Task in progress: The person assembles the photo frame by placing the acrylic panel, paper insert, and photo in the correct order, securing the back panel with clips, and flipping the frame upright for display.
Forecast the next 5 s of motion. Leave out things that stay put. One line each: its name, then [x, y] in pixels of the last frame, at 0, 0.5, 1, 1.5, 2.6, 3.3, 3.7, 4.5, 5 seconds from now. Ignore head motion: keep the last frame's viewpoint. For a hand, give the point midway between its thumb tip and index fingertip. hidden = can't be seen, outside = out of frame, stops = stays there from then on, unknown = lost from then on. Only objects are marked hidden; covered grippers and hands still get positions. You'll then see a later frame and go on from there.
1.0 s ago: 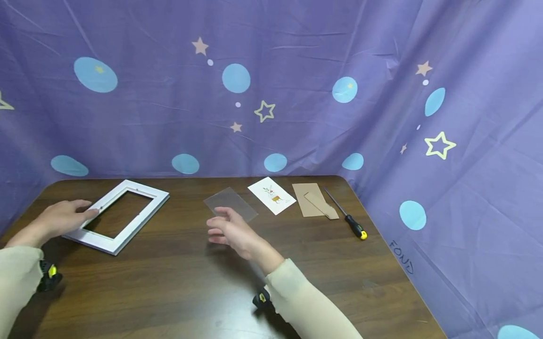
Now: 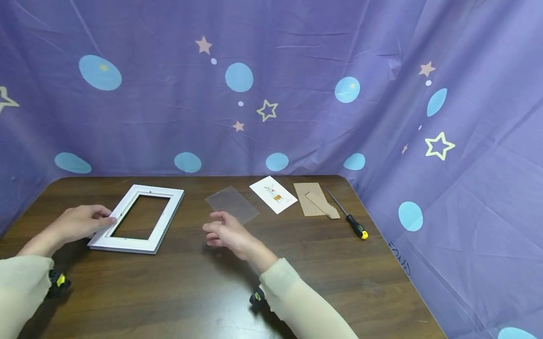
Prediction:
white photo frame: [140, 218] [151, 221] [167, 224] [180, 225] [207, 238] [217, 239] stops
clear acrylic panel: [232, 206] [232, 206] [232, 206] [232, 206] [262, 217] [272, 217] stops
left hand: [106, 219] [117, 224] [134, 227] [148, 228] [177, 242] [187, 243] stops
right hand: [200, 222] [194, 227] [195, 231] [201, 229] [228, 236] [236, 234] stops

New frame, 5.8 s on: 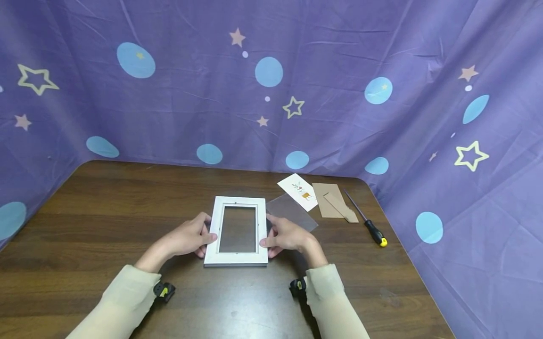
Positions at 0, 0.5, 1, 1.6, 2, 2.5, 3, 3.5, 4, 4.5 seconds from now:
right hand: [257, 228] [267, 216] [291, 214] [291, 221] [293, 219] [291, 222] [282, 228] [281, 232] [284, 231] [289, 220]

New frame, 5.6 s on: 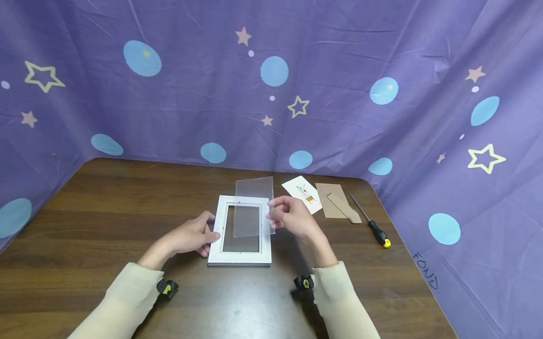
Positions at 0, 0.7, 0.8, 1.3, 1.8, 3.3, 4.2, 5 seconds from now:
clear acrylic panel: [254, 206] [244, 220] [244, 221] [243, 224] stops
right hand: [264, 210] [253, 221] [253, 221] [251, 224] [249, 225] [253, 220] stops

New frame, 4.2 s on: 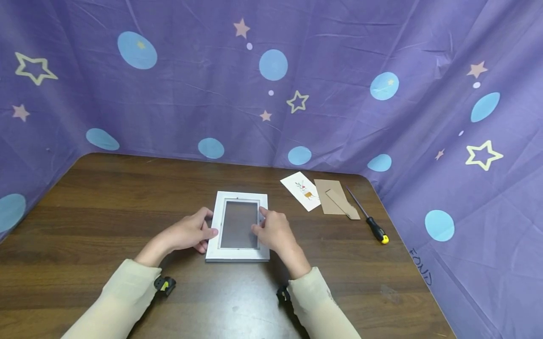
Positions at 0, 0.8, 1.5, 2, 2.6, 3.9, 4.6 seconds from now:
right hand: [250, 216] [251, 217] [249, 218] [247, 221] [249, 219] [287, 193] [284, 194]

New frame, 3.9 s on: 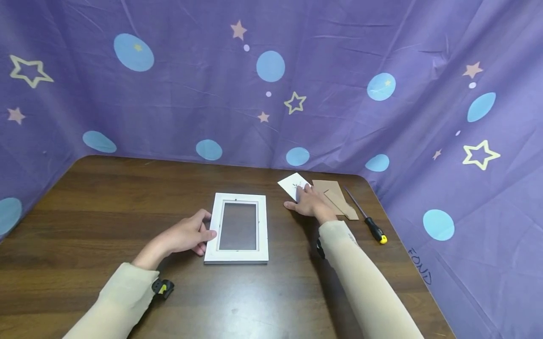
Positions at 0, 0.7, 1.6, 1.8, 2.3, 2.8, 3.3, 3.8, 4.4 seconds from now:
white photo card with plant print: [299, 190] [292, 193] [287, 193] [289, 191] [301, 193] [286, 190] [264, 203] [252, 212] [248, 217]
right hand: [286, 194] [282, 195] [284, 202] [286, 198] [299, 187] [289, 186] [267, 200] [256, 208] [252, 211]

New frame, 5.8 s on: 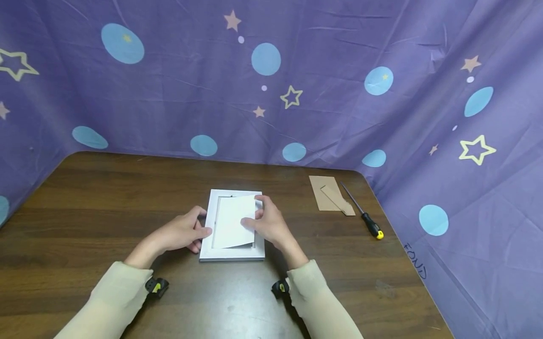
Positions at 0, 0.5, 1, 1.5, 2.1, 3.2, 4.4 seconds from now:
right hand: [243, 209] [242, 209] [242, 210] [242, 210] [240, 213] [239, 222] [240, 220]

